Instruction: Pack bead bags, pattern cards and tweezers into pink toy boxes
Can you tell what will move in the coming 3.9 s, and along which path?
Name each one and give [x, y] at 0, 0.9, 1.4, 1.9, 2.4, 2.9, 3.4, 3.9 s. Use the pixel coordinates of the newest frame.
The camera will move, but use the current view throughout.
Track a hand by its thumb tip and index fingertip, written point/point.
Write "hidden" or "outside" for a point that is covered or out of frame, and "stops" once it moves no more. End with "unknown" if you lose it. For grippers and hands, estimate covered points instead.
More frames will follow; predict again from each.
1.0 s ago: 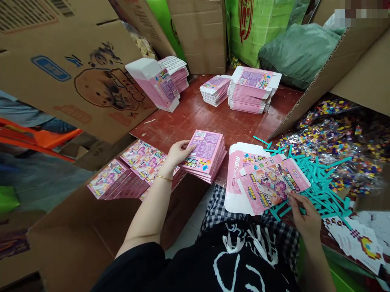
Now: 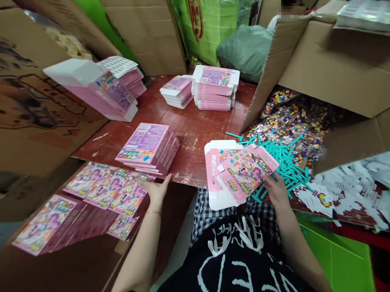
pink toy box: [247, 173] [243, 168] [328, 127] outside [270, 178] [277, 187] [253, 213] [247, 223]
left hand: [176, 177]/[143, 179] [228, 178]/[226, 173] [226, 149]/[198, 109] [224, 166]/[227, 158] [258, 194]/[257, 185] [270, 198]/[270, 178] [258, 193]/[247, 173] [248, 193]/[242, 188]
right hand: [265, 176]/[272, 172] [286, 161]/[292, 150] [336, 154]/[348, 149] [300, 173]/[296, 180] [292, 179]/[307, 164] [305, 198]/[296, 198] [282, 190]/[278, 191] [262, 199]/[259, 195]

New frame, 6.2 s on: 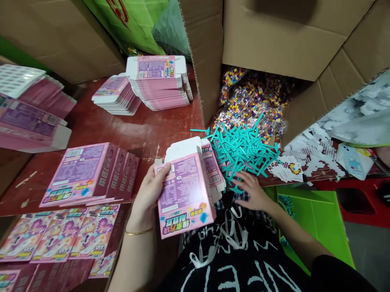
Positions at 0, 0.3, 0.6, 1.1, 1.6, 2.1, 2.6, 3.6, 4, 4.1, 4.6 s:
pink toy box: [184, 193] [186, 188] [187, 187] [186, 186] [186, 186] [186, 186] [186, 186] [173, 205] [166, 215] [176, 219] [188, 172]
left hand: [173, 163]/[173, 163] [183, 169]/[170, 158] [189, 181]/[178, 166] [249, 185]/[250, 190] [249, 176]/[246, 173] [241, 149]/[238, 146] [253, 164]/[251, 157] unknown
right hand: [236, 193]/[233, 178] [231, 189]/[224, 181] [230, 190]/[230, 183] [226, 129]/[232, 132] [248, 169]/[247, 168] [239, 139]/[240, 136] [233, 121]/[232, 116] [226, 173]/[231, 160] [200, 220]/[207, 183] [205, 223]/[205, 189] [260, 122]/[262, 116]

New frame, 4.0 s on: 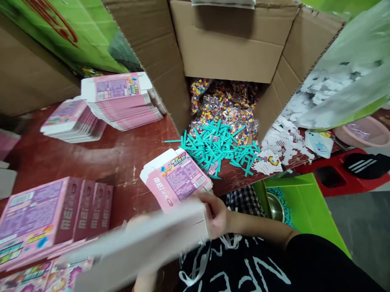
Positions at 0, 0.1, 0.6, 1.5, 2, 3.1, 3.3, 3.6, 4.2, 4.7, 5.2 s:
pink toy box: [146, 243] [159, 245] [170, 189] [170, 186] [170, 186] [170, 186] [170, 186] [170, 186] [170, 186] [178, 189] [181, 190]
clear bag of colourful beads: hidden hidden [243, 126] [229, 184] [239, 170] [230, 191] [230, 191] [231, 197] [179, 187] [155, 150] [167, 156]
white pattern card: hidden hidden hidden [271, 151] [282, 139] [232, 180] [231, 180] [232, 186] [177, 181] [161, 149] [167, 153]
teal plastic tweezers: hidden hidden hidden hidden hidden [242, 151] [249, 133] [236, 185] [173, 193] [180, 158] [182, 158]
right hand: [186, 238]/[188, 197] [192, 239]/[187, 204] [234, 126]/[235, 119] [261, 151]/[268, 151] [288, 141]/[288, 142] [239, 148]/[238, 149] [251, 143]/[251, 141] [235, 182]/[229, 175] [174, 183]/[174, 161] [154, 146]/[160, 143] [162, 150]/[165, 148]

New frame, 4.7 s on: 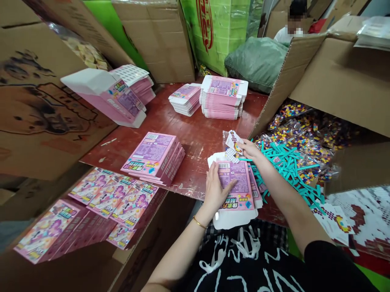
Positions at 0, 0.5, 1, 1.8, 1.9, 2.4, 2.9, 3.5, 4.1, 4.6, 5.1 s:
pink toy box: [234, 185] [233, 187] [233, 187] [234, 193] [234, 196] [246, 175] [239, 174] [238, 183] [237, 182] [148, 137] [145, 153]
pink toy box: [253, 188] [253, 188] [253, 188] [253, 188] [253, 188] [253, 188] [253, 188] [253, 188] [253, 188] [253, 188] [236, 184]
clear bag of colourful beads: [230, 143] [234, 152] [235, 151] [228, 158] [229, 156] [241, 170] hidden hidden hidden hidden hidden
white pattern card: [235, 144] [235, 150] [237, 147] [229, 154] [231, 152] [260, 166] hidden hidden hidden hidden hidden
left hand: [236, 181]/[220, 163] [240, 166]/[228, 155] [231, 179]/[221, 172] [231, 178]/[218, 165] [233, 180]/[214, 162] [250, 187]/[222, 153] [240, 183]/[219, 165] [236, 200]/[225, 184] [232, 192]/[230, 181] [145, 144]/[133, 137] [204, 176]/[196, 162]
right hand: [232, 140]/[236, 139] [234, 145]/[235, 145] [238, 145]/[244, 141] [229, 157]/[230, 147] [232, 153]/[234, 141] [274, 179]/[286, 134] [258, 181]/[256, 163] [254, 205]/[253, 192] [253, 192]/[244, 183] [258, 172]/[254, 167] [230, 171]/[234, 162]

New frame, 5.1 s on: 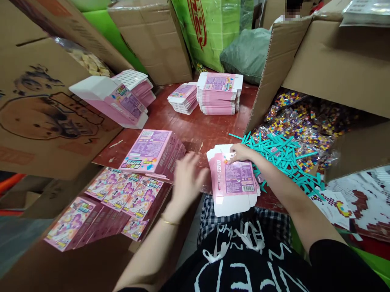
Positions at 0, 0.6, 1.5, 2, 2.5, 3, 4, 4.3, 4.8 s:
pink toy box: [235, 176] [248, 216] [257, 224] [267, 229] [245, 193] [228, 176] [233, 175] stops
clear bag of colourful beads: hidden hidden hidden hidden hidden [288, 124] [278, 209] [280, 202] [283, 202]
white pattern card: hidden hidden hidden hidden hidden hidden [355, 200] [348, 186] [382, 183]
left hand: [201, 167]/[193, 155] [244, 194]/[242, 191] [248, 195]/[239, 190] [254, 214]/[251, 191] [252, 188]/[242, 169] [230, 166]/[213, 152] [286, 211]/[281, 206] [289, 206]/[282, 195] [286, 200]/[282, 192]
right hand: [228, 164]/[232, 155] [263, 186]/[261, 190] [279, 227]/[272, 189] [292, 200]/[278, 203] [283, 144]/[281, 145] [285, 121]/[295, 114] [348, 192]/[356, 202] [338, 182]/[353, 183] [366, 182]/[377, 187]

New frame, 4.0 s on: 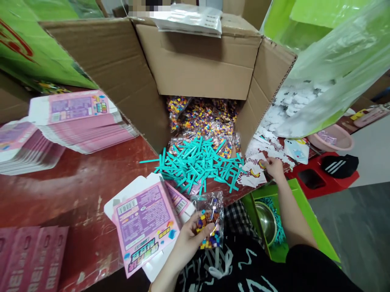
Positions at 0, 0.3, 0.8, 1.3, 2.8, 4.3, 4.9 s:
pink toy box: [146, 225] [146, 225] [146, 225] [146, 225] [154, 227] [119, 247] [110, 227]
clear bag of colourful beads: [208, 223] [208, 214] [212, 210] [195, 225] [126, 189] hidden hidden
white pattern card: [263, 162] [258, 153] [266, 144] [195, 204] [144, 187] hidden hidden
teal plastic tweezers: hidden hidden hidden [216, 150] [135, 189] hidden [120, 228]
left hand: [213, 221]/[214, 215] [213, 214]/[211, 202] [211, 209]/[211, 199] [189, 212]/[186, 199] [158, 230]/[117, 227] [122, 267]/[69, 271] [114, 249]/[48, 261]
right hand: [258, 159]/[264, 163] [252, 154]/[258, 150] [260, 148]/[267, 147] [202, 158]/[206, 155] [122, 187]/[131, 177] outside/[79, 283] [127, 233]/[113, 217]

